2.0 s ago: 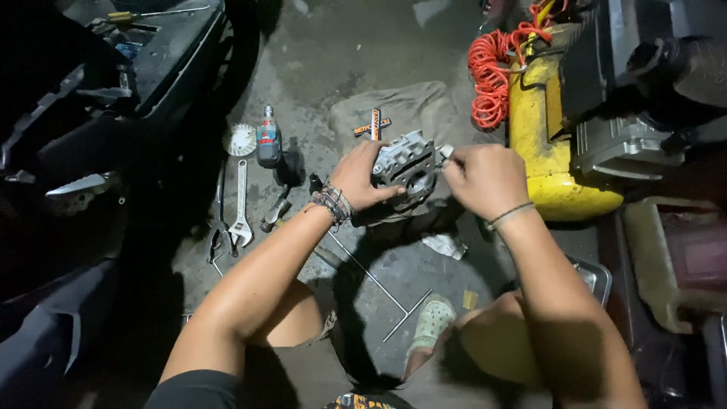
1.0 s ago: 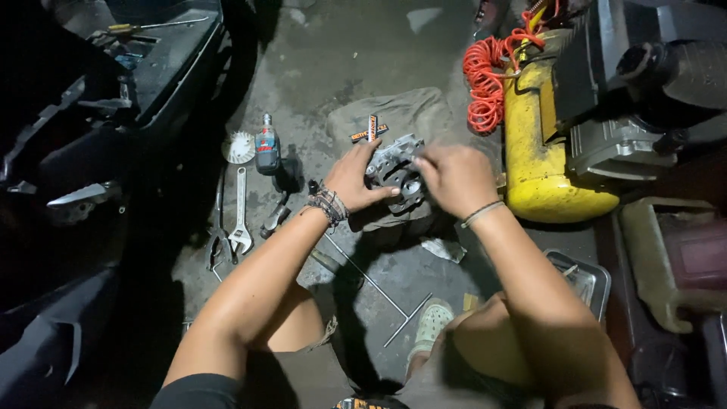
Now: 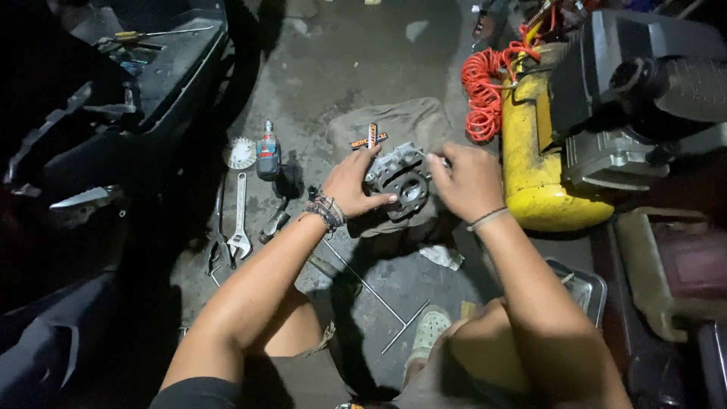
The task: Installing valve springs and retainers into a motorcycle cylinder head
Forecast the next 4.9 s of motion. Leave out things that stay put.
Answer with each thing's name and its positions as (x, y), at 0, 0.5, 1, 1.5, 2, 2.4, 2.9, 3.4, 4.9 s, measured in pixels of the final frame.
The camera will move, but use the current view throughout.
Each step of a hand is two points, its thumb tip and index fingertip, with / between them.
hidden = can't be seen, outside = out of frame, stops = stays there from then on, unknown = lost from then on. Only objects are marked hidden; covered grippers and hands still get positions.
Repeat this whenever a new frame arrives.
small metal hand tool: (436, 160) (414, 167) (429, 169) (424, 165) (434, 158) (441, 156) (432, 152) (424, 164) (425, 161)
right hand: (432, 162)/(445, 171) (415, 174)/(424, 176) (426, 172)/(435, 176) (422, 169)/(422, 163) (439, 166)/(439, 161) (450, 161)/(457, 163) (430, 153)/(437, 155) (428, 171)/(438, 175) (427, 166)/(429, 165)

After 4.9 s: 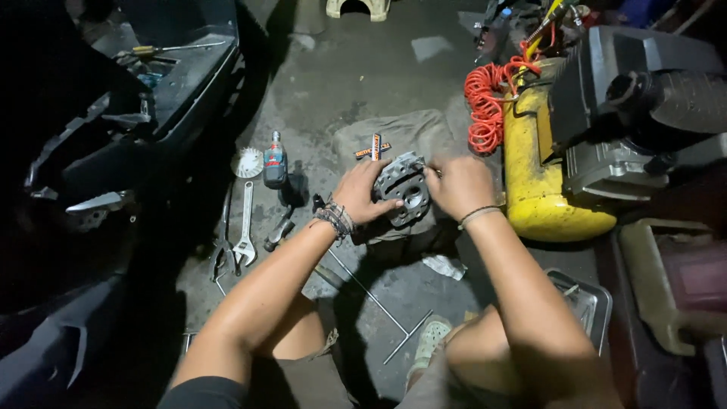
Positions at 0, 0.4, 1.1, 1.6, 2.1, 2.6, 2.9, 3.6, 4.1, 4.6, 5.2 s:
small metal hand tool: (432, 169) (427, 172) (443, 162) (438, 168) (440, 166) (437, 164) (428, 172) (450, 161) (441, 168) (439, 168) (427, 171)
right hand: (433, 174)/(435, 173) (427, 178)/(430, 174) (443, 165)/(443, 162) (437, 170)/(440, 170) (439, 168)/(442, 167) (438, 168)/(441, 167) (428, 179)/(436, 179) (447, 164)/(452, 162) (436, 168)/(438, 164) (434, 166)/(435, 166) (423, 173)/(430, 173)

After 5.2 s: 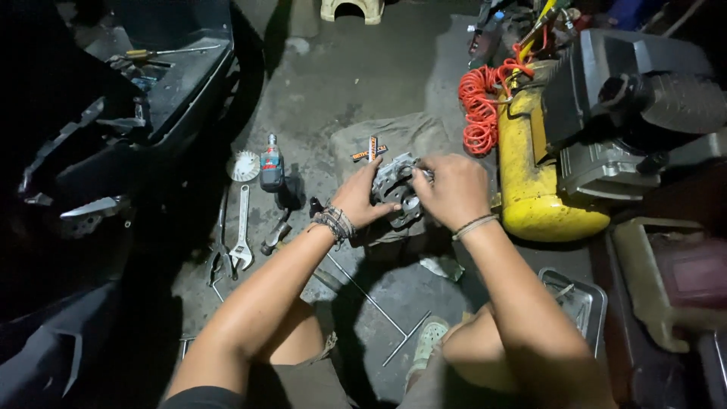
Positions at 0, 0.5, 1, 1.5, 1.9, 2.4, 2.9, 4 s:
small metal hand tool: (423, 173) (419, 174) (427, 165) (405, 172) (426, 169) (420, 170) (429, 163) (405, 172)

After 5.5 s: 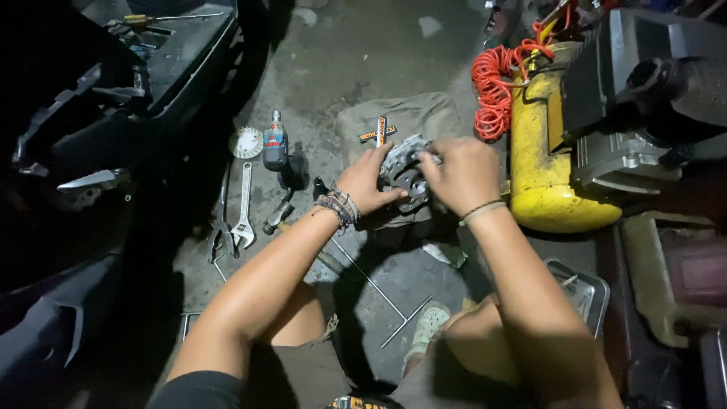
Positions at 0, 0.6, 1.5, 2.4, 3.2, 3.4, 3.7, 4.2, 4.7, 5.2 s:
grey metal cylinder head: (407, 173) (411, 171) (412, 168) (414, 172) (414, 167) (416, 161) (411, 167) (417, 171) stops
small metal hand tool: (429, 156) (445, 143) (436, 164) (482, 179) (473, 173) (460, 168) (461, 163) (470, 177) (482, 175) (483, 171)
left hand: (403, 192)/(389, 142) (404, 191)/(391, 140) (405, 201)/(392, 137) (406, 207)/(397, 135) (407, 202)/(392, 145) (413, 197)/(390, 143) (399, 209)/(392, 142) (358, 170)/(350, 148) (385, 152)/(370, 138) (380, 145)/(370, 146)
right hand: (429, 160)/(433, 158) (447, 147)/(450, 144) (447, 169)/(451, 171) (471, 185)/(473, 185) (468, 177)/(471, 176) (451, 171)/(453, 172) (461, 168)/(460, 167) (467, 178)/(475, 180) (488, 177)/(496, 178) (486, 175)/(491, 173)

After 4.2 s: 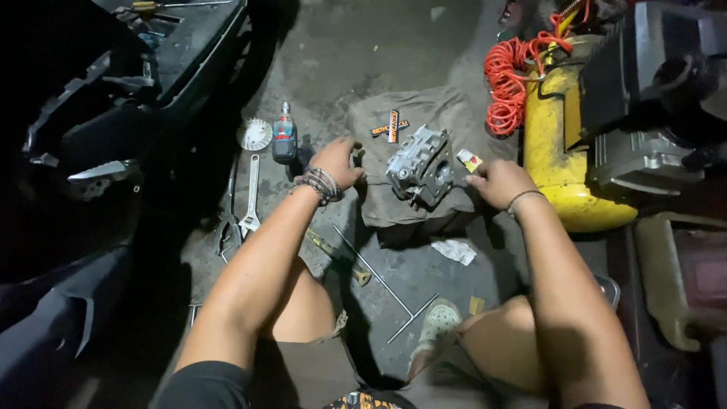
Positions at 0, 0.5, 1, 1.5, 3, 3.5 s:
small metal hand tool: (475, 180) (487, 178) (488, 174) (490, 130) (554, 119) (559, 121)
black and orange BETHCUSTOM sticker: (393, 126) (393, 126) (390, 123) (408, 107) (431, 139) (445, 146)
black and orange BETHCUSTOM sticker: (390, 128) (390, 128) (392, 131) (419, 115) (488, 123) (494, 123)
left hand: (362, 169)/(355, 146) (390, 151)/(375, 136) (385, 144)/(374, 145) (400, 135)/(398, 132) (413, 160)/(406, 158) (423, 161)/(417, 159)
right hand: (472, 181)/(480, 183) (494, 181)/(501, 182) (492, 178)/(496, 176) (487, 148)/(485, 144) (522, 121)/(526, 123) (531, 123)/(531, 125)

